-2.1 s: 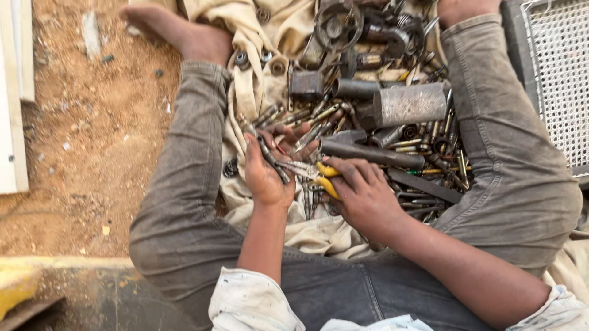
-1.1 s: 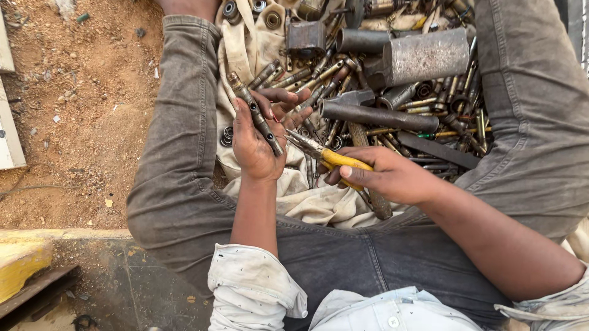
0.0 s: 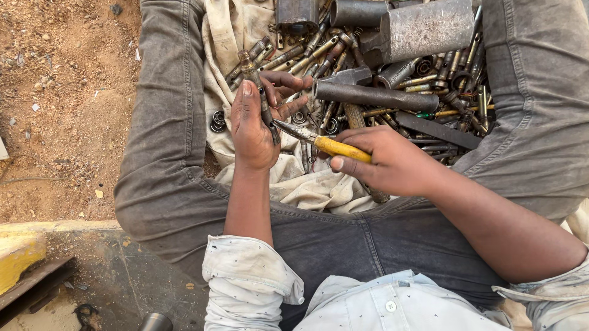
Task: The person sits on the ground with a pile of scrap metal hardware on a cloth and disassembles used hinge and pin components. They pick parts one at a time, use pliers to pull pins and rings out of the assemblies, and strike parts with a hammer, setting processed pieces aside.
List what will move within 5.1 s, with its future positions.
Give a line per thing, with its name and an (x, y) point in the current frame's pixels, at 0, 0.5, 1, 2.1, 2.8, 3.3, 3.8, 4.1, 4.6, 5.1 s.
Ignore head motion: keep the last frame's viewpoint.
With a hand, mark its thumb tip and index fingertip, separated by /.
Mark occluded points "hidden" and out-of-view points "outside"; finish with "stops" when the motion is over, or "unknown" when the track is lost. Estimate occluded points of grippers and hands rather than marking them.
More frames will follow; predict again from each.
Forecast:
yellow-handled pliers: (316, 140) (313, 142) (314, 145) (309, 143) (335, 117) (336, 111) (324, 86) (314, 65) (314, 81) (336, 101)
steel shaft with holes: (260, 96) (264, 97) (258, 96) (245, 95) (279, 95) (282, 88) (287, 98) (285, 109) (278, 104) (284, 106)
left hand: (243, 81)/(273, 98) (242, 80)/(275, 100) (235, 82)/(270, 100) (218, 79)/(256, 95) (260, 89)/(289, 106) (270, 91)/(302, 100) (258, 82)/(289, 105) (260, 90)/(292, 110) (258, 92)/(288, 120) (278, 97)/(294, 114)
right hand: (333, 167)/(331, 151) (323, 171)/(331, 159) (325, 173)/(337, 166) (319, 169)/(324, 155) (344, 142)/(344, 115) (337, 131)/(332, 110) unknown

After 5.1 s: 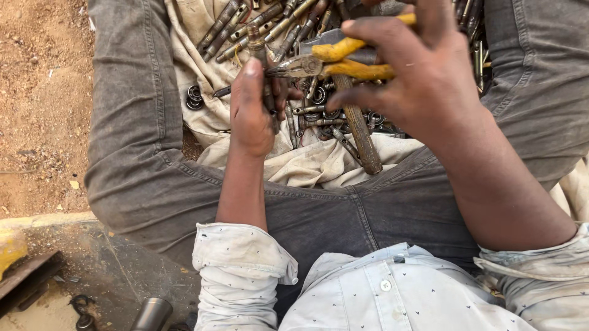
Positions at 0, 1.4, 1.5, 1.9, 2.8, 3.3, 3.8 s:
yellow-handled pliers: (320, 63) (304, 87) (297, 98) (295, 89) (294, 94) (298, 88) (365, 41)
steel shaft with holes: (263, 74) (217, 74) (215, 71) (221, 75) (229, 82) (227, 82) (242, 76)
left hand: (255, 63)/(275, 82) (199, 54)/(228, 74) (197, 54)/(225, 74) (200, 53)/(229, 73) (201, 54)/(231, 74) (202, 56)/(231, 75) (274, 85)/(263, 69)
right hand: (338, 95)/(358, 31) (312, 131)/(302, 101) (312, 124)/(308, 96) (315, 104)/(312, 85) (315, 107)/(320, 95) (310, 111)/(314, 93) (359, 73)/(372, 61)

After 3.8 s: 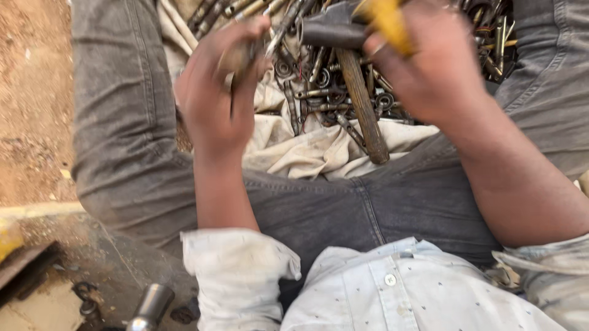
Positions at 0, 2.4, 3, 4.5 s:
yellow-handled pliers: (379, 14) (323, 95) stops
steel shaft with holes: (237, 57) outside outside (367, 52)
left hand: (275, 67)/(262, 48) (355, 58)/(324, 1) (365, 55)/(350, 7) (166, 10)/(173, 8)
right hand: (371, 52)/(386, 38) outside outside (352, 74)/(363, 54)

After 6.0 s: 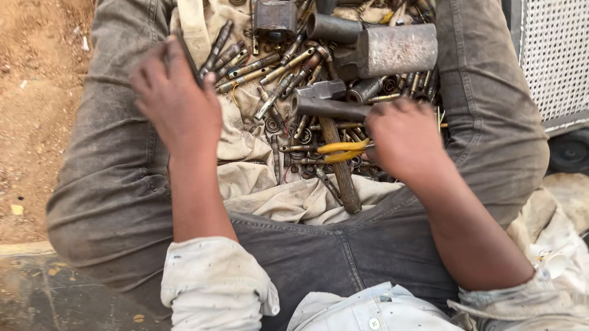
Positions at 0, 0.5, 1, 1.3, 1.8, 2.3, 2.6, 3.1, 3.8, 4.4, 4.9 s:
yellow-handled pliers: (361, 148) (361, 133) stops
steel shaft with holes: hidden hidden (324, 63) (412, 77) hidden hidden hidden hidden hidden hidden hidden
dark steel pipe: (342, 109) (342, 109) (342, 109) (342, 109) (355, 118) (266, 139) (237, 112) (238, 108) (253, 109) (339, 132) (278, 123)
slim silver shaft: (274, 96) (275, 95) (231, 50) (219, 58) stops
left hand: (216, 77)/(183, 44) (248, 119)/(255, 113) (235, 85)/(212, 64) (279, 94)/(261, 73) (323, 143)/(305, 121) (301, 133)/(278, 122) (277, 113)/(239, 91) (267, 110)/(233, 96) (287, 115)/(262, 100) (249, 70)/(274, 91) (220, 114)/(210, 99)
right hand: (359, 152)/(363, 118) (305, 68)/(308, 33) (313, 77)/(316, 50) (398, 74)/(405, 65) (410, 101)/(410, 96) (403, 87)/(402, 87) (403, 80)/(402, 85) (399, 81)/(399, 87) (381, 88)/(382, 89) (314, 168)/(325, 107) (255, 140)/(259, 119)

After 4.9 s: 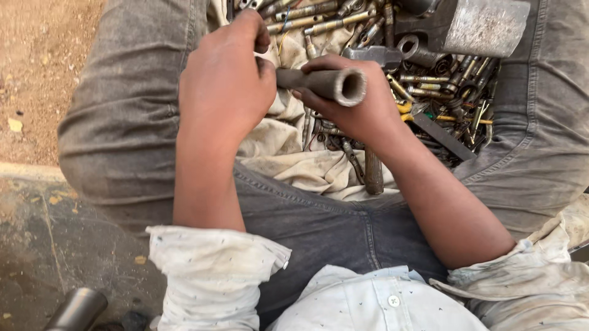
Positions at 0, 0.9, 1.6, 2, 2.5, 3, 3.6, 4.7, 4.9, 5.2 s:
steel shaft with holes: hidden hidden hidden hidden (382, 49) (370, 88) (328, 77) (342, 68) stops
dark steel pipe: (322, 83) (321, 72) (301, 85) (340, 87) (327, 69) (377, 98) (365, 96) (347, 93) (347, 89) (347, 97)
wooden-handled hammer: (373, 152) (373, 152) (373, 152) (373, 152) (373, 152) (373, 152) (370, 124) (496, 145) outside (504, 155)
left hand: (268, 58)/(260, 37) (298, 18)/(293, 17) (341, 108)/(329, 33) (344, 124)/(329, 48) (346, 91)/(323, 68) (356, 104)/(352, 77) (353, 90)/(342, 71) (358, 81)/(349, 61) stops
right hand: (296, 98)/(305, 73) (294, 102)/(300, 78) (292, 101)/(299, 79) (297, 96)/(307, 78) (377, 43)/(376, 21) (431, 106)/(394, 60) (353, 89)/(395, 35) (481, 107)/(474, 90) (507, 135)/(495, 100) (512, 107)/(492, 78)

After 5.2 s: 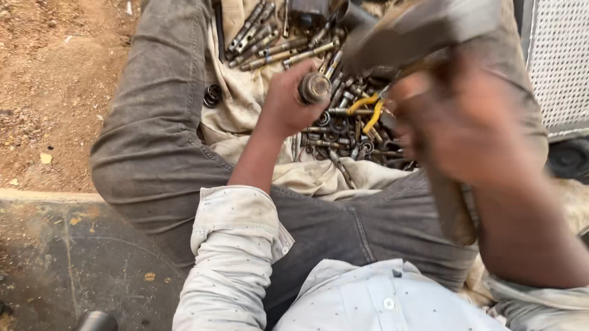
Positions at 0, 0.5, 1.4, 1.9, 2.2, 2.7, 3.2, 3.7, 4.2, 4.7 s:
steel shaft with holes: (315, 87) (313, 86) (290, 76) (318, 83) (323, 95) (308, 106) (300, 100) (295, 107) hidden hidden
dark steel pipe: (309, 92) (307, 90) (290, 82) (297, 91) (298, 97) (292, 103) (287, 99) (294, 112) hidden hidden
wooden-handled hammer: (434, 124) (411, 123) (363, 125) (360, 115) (360, 115) (360, 115) (360, 115) (360, 115) (371, 157) (393, 125)
dark metal punch: (219, 32) (219, 32) (219, 32) (219, 32) (224, 31) (230, 30) (260, 25) (306, 45) (326, 60) (331, 69)
left hand: (328, 97)/(321, 83) (328, 95)/(320, 77) (300, 77)/(302, 77) (224, 17)/(218, 10) (227, 44)/(217, 24) (224, 58)/(217, 28) (269, 13)/(268, 20) (328, 41)/(326, 72) (348, 53)/(341, 73) (354, 53)/(337, 77)
right hand: (430, 88)/(418, 73) (383, 94)/(383, 74) (332, 122)/(343, 75) (296, 105)/(296, 88) (300, 112)/(300, 88) (296, 118)/(290, 88) (288, 112)/(288, 82) (287, 117)/(291, 80) (315, 107)/(319, 78) (356, 92)/(358, 79)

